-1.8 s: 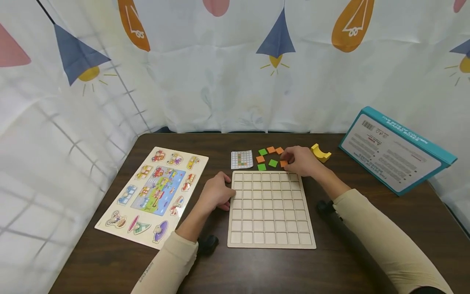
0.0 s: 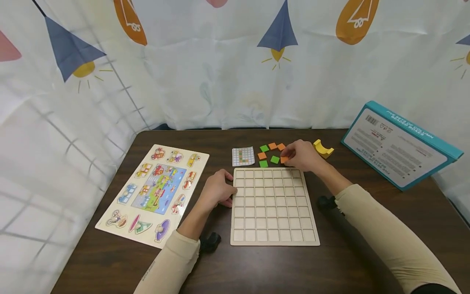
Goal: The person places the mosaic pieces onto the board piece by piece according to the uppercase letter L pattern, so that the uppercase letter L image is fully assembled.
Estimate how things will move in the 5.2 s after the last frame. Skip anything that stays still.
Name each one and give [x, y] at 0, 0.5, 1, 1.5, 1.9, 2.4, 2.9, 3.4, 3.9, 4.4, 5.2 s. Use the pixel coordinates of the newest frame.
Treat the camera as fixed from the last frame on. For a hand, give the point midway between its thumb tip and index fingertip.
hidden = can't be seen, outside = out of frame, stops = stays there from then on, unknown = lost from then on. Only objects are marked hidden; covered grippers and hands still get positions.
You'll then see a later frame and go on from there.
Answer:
orange square mosaic tile: [284, 160] [279, 163] [269, 170] [260, 177] [258, 181] stops
right hand: [278, 161] [272, 165] [262, 172] [254, 179] [252, 183] [252, 184] [252, 184] [254, 179] [262, 166] [269, 158] [268, 161]

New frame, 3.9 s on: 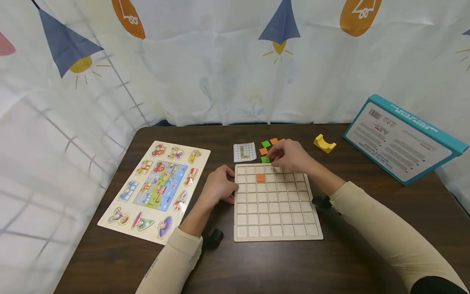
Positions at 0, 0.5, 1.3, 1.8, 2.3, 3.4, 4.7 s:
green square mosaic tile: [277, 154] [277, 154] [276, 156] [277, 156] [278, 154] [273, 166] [263, 183]
right hand: [264, 162] [271, 154] [270, 157] [271, 156] [273, 155] [268, 167] [257, 186]

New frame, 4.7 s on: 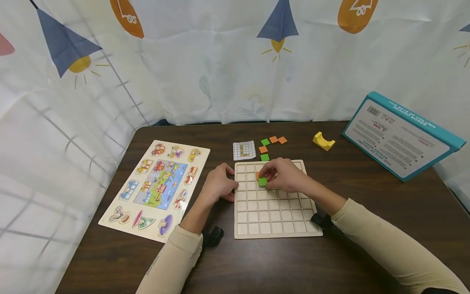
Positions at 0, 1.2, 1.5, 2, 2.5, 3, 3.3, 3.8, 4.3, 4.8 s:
right hand: [257, 184] [255, 188] [255, 188] [255, 187] [255, 188] [255, 183] [258, 176] [267, 159] [274, 144] [276, 139]

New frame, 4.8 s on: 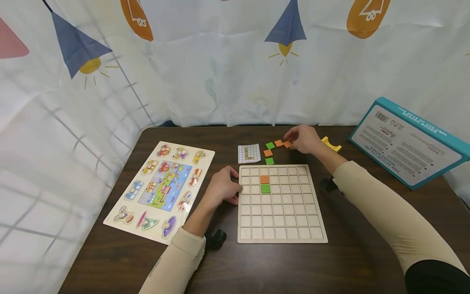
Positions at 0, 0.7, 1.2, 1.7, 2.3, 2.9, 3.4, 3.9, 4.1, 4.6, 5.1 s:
orange square mosaic tile: [287, 144] [287, 144] [288, 144] [289, 145] [289, 149] [287, 157] [283, 166] [278, 176] [276, 179] [273, 189] [268, 196]
right hand: [282, 143] [281, 144] [281, 143] [282, 145] [284, 149] [281, 158] [276, 168] [271, 178] [269, 182] [266, 192] [263, 199]

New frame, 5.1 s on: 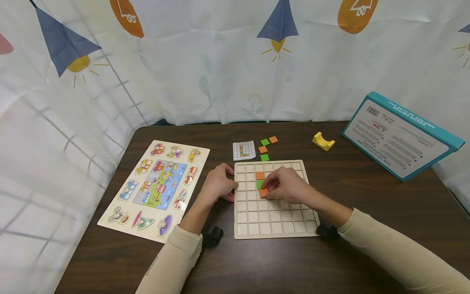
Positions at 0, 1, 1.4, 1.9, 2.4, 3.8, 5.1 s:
right hand: [258, 195] [257, 199] [257, 199] [256, 198] [257, 194] [261, 158] [259, 157]

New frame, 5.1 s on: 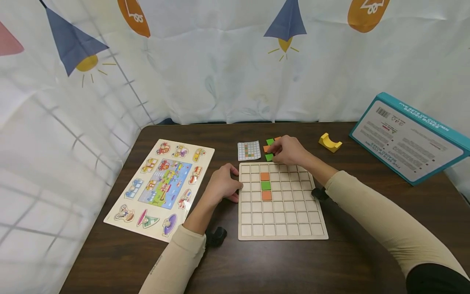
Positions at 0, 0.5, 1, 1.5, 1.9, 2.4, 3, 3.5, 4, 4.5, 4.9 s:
green square mosaic tile: [269, 157] [269, 156] [269, 156] [270, 156] [270, 158] [270, 168] [269, 180] [269, 189] [270, 194] [269, 198] [267, 202]
right hand: [264, 157] [263, 156] [263, 156] [265, 157] [264, 160] [265, 170] [264, 183] [264, 191] [263, 197] [262, 203] [262, 207]

